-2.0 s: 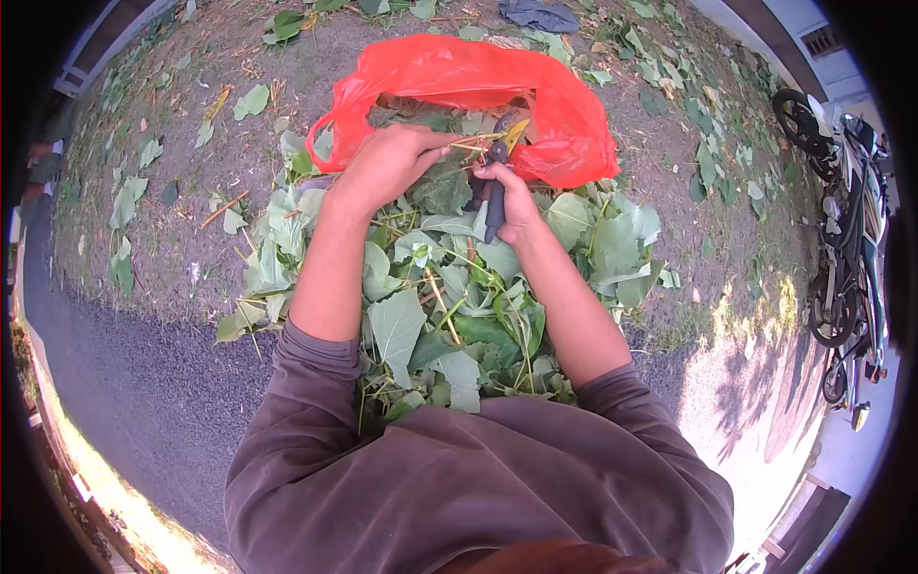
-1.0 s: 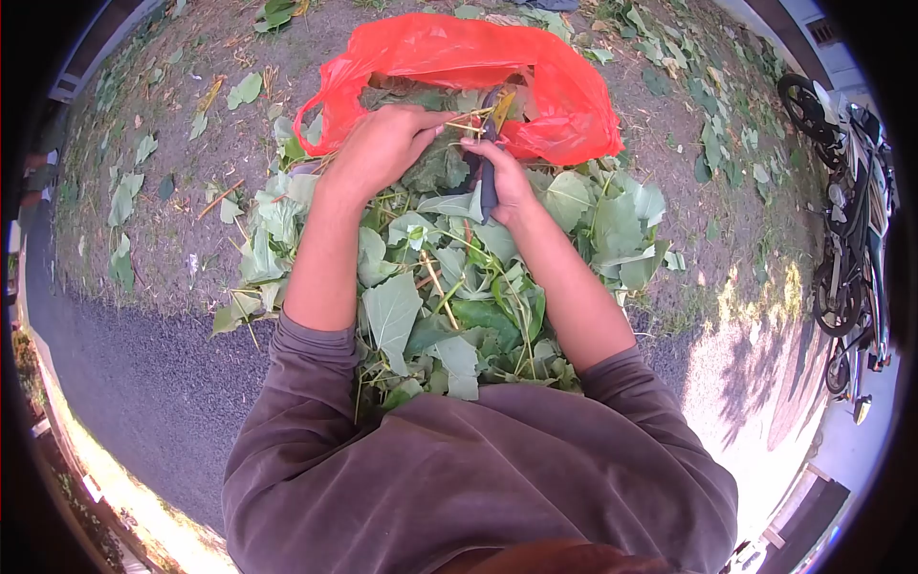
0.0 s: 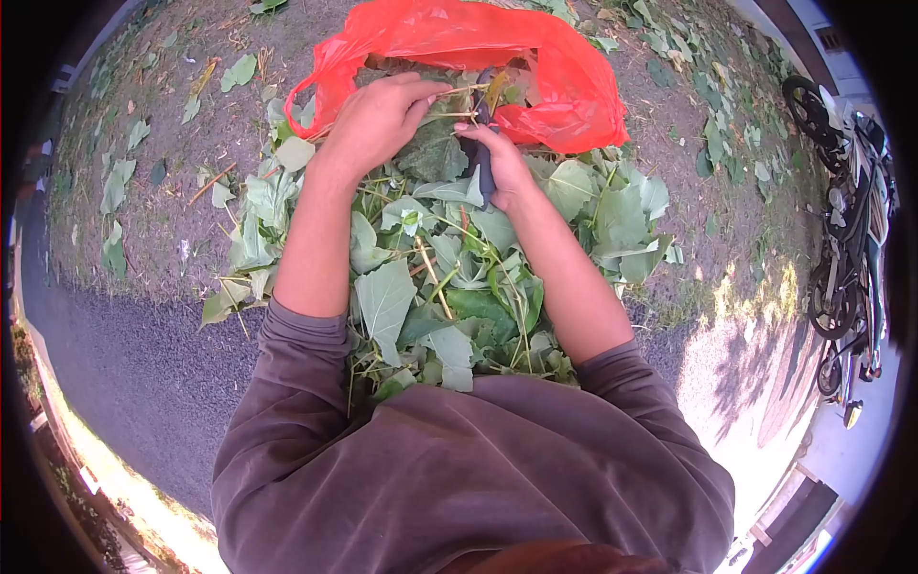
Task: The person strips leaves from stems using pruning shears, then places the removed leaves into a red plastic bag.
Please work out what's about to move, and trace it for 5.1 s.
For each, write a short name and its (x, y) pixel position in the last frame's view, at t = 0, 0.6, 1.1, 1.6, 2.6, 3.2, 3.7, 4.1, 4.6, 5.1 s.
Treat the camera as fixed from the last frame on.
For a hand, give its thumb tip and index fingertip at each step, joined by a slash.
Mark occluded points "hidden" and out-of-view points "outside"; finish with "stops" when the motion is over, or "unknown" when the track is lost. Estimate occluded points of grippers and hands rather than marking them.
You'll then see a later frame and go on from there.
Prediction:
black pruning shears: (480, 132) (488, 131) (485, 131) (482, 126) (474, 139) (474, 125) (468, 133) (461, 140) (469, 130) (467, 132)
leafy stem bunch: (442, 100) (440, 98) (439, 99) (423, 73) (443, 110) (454, 90) (423, 60) (429, 71) (440, 103) (427, 85)
left hand: (426, 100)/(442, 86) (430, 96)/(435, 79) (421, 98)/(430, 85) (409, 73)/(416, 60) (440, 129)/(448, 121) (443, 96)/(439, 98) (419, 70)/(418, 64) (424, 83)/(425, 76) (436, 107)/(438, 102) (421, 84)/(420, 76)
right hand: (463, 125)/(460, 131) (468, 116)/(463, 125) (468, 125)/(461, 129) (455, 127)/(456, 132) (465, 122)/(453, 134) (465, 119)/(458, 135) (455, 129)/(451, 142) (446, 135)/(444, 148) (457, 133)/(451, 141) (455, 134)/(451, 143)

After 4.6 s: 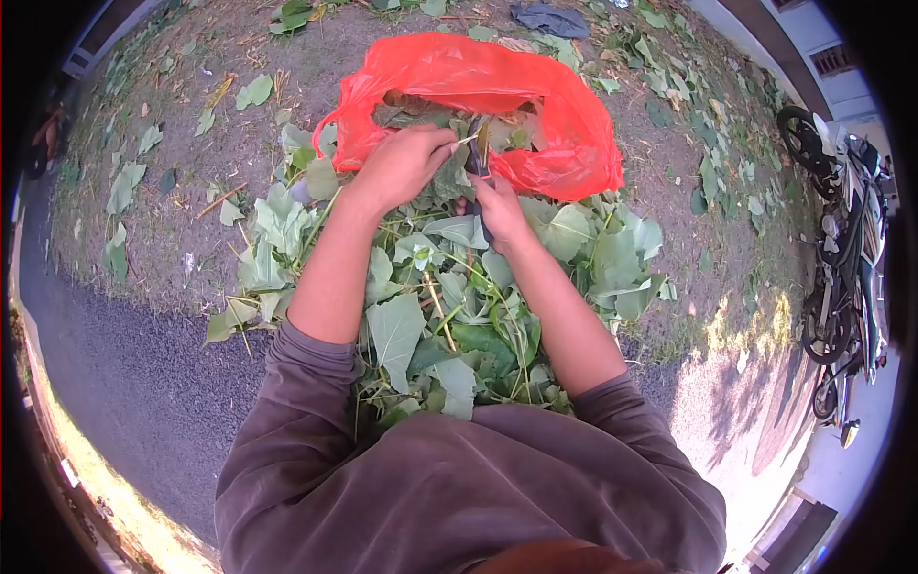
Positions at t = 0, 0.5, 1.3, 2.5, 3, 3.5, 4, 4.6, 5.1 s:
leafy stem bunch: (453, 145) (442, 127) (442, 130) (447, 127) (448, 141) (454, 144) (454, 144) (448, 143) (446, 141)
left hand: (449, 149)/(451, 144) (437, 126)/(435, 117) (434, 132)/(442, 121) (443, 128)/(446, 118) (446, 140)/(446, 131) (447, 142)/(446, 134) (449, 143)/(444, 137) (448, 139)/(440, 137) (445, 137)/(438, 139)
right hand: (467, 174)/(461, 181) (465, 175)/(460, 184) (458, 187)/(461, 189) (448, 189)/(449, 191) (453, 185)/(451, 190) (449, 191)/(451, 195) (452, 194)/(444, 187) (461, 177)/(452, 187) (455, 183)/(450, 187)

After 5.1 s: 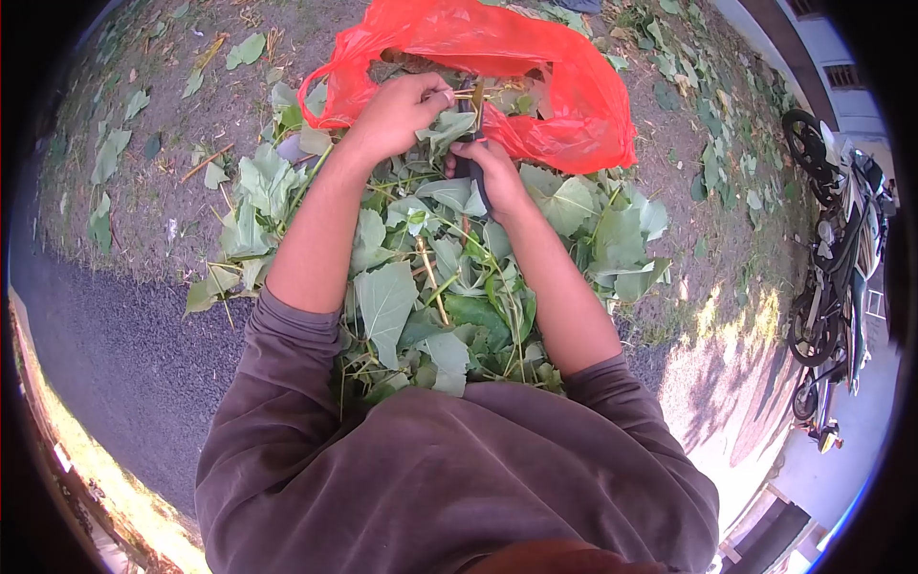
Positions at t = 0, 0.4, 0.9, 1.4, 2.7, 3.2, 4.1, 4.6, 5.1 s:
leafy stem bunch: (449, 100) (450, 104) (450, 105) (450, 87) (455, 104) (459, 100) (449, 76) (453, 91) (453, 90)
left hand: (448, 97)/(440, 98) (452, 103)/(446, 112) (449, 106)/(445, 114) (440, 88)/(448, 98) (452, 110)/(450, 126) (459, 106)/(457, 112) (453, 84)/(442, 94) (457, 101)/(448, 103) (454, 100)/(445, 103)

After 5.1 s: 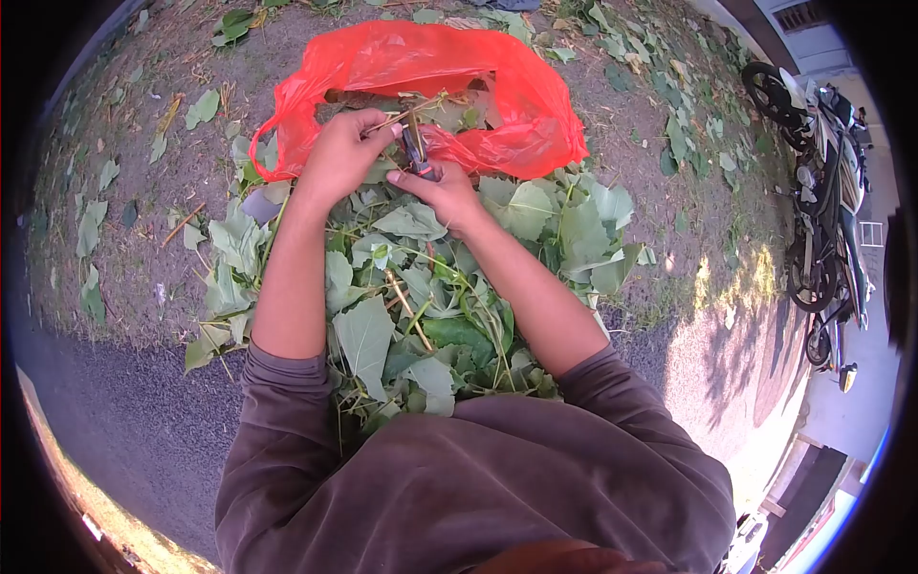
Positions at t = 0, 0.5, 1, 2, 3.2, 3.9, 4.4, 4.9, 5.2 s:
black pruning shears: (417, 155) (425, 156) (433, 155) stops
left hand: (396, 130)/(390, 134) (392, 120)/(384, 123) (395, 136)/(391, 134) (380, 120)/(379, 110) (390, 133)/(387, 126) (395, 134)/(395, 124) (394, 130)/(393, 122) (386, 137)/(395, 127) (391, 138)/(397, 128)
right hand: (391, 177)/(398, 186) (407, 159)/(408, 176) (417, 150)/(413, 169) (411, 158)/(414, 172) (414, 157)/(412, 172) (417, 153)/(413, 171) (408, 163)/(410, 166) stops

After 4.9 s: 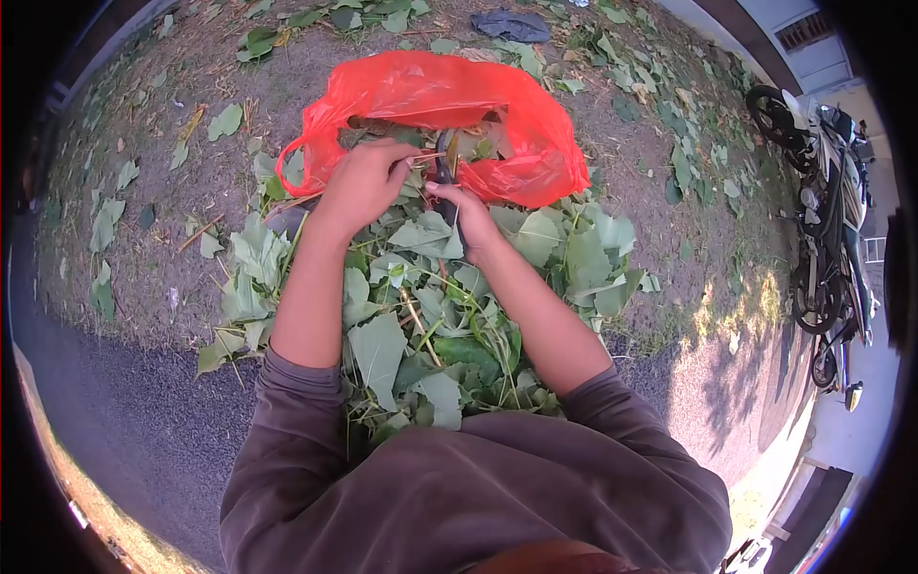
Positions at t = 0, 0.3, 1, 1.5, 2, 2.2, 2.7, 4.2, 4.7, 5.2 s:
black pruning shears: (446, 181) (446, 178) (446, 171) (443, 173) (504, 158) (497, 147) (464, 147) (492, 110) (447, 163) (450, 157)
leafy stem bunch: (413, 156) (415, 159) (415, 154) (410, 150) (391, 150) (388, 153) (385, 176) (369, 127) (408, 135) (403, 134)
left hand: (406, 163)/(414, 154) (411, 165)/(416, 156) (417, 161)/(411, 153) (417, 159)/(414, 152) (406, 154)/(399, 151) (404, 159)/(395, 153) (400, 206)/(397, 172) (362, 132)/(375, 116) (402, 143)/(393, 121) (402, 141)/(393, 113)
right hand: (431, 183)/(427, 195) (427, 186)/(427, 194) (432, 181)/(427, 193) (429, 185)/(427, 196) (488, 145)/(484, 154) (480, 148)/(477, 134) (446, 155)/(444, 154) (467, 115)/(474, 105) (431, 173)/(451, 147) (435, 171)/(456, 149)

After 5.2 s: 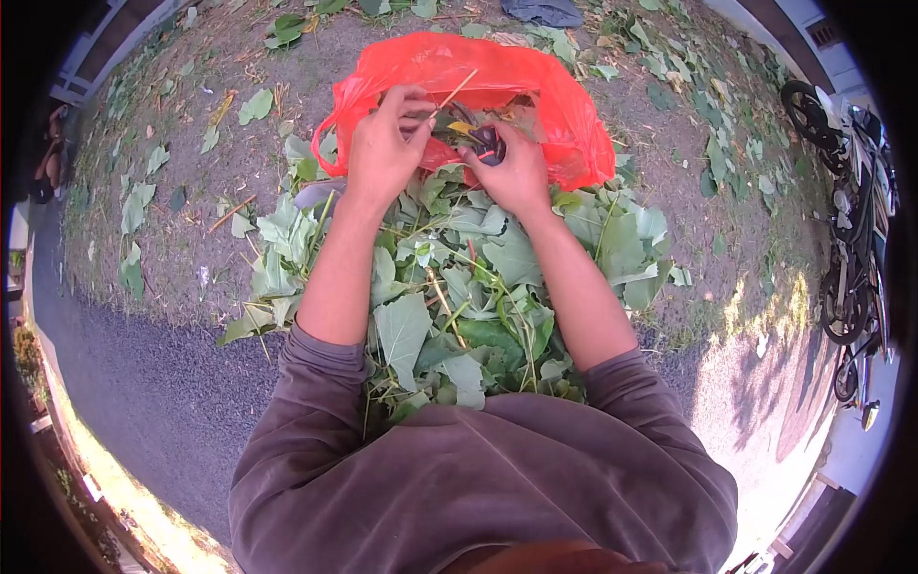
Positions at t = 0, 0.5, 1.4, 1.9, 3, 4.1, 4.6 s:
black pruning shears: (480, 139) (493, 142) (491, 158) (489, 161) (485, 159) (480, 160) (476, 160)
leafy stem bunch: (432, 115) (450, 115) (456, 144) (459, 138) (447, 132) stops
left hand: (431, 122)/(421, 94) (435, 128)/(437, 113) (443, 152)/(455, 137) (442, 149)/(458, 133) (432, 139)/(449, 124) (430, 146)/(451, 135) (434, 142)/(448, 133)
right hand: (465, 153)/(486, 131) (478, 142)/(473, 143) (470, 153)/(469, 164) (477, 155)/(460, 163) (470, 152)/(464, 166) (466, 157)/(463, 172) (458, 160)/(463, 178)

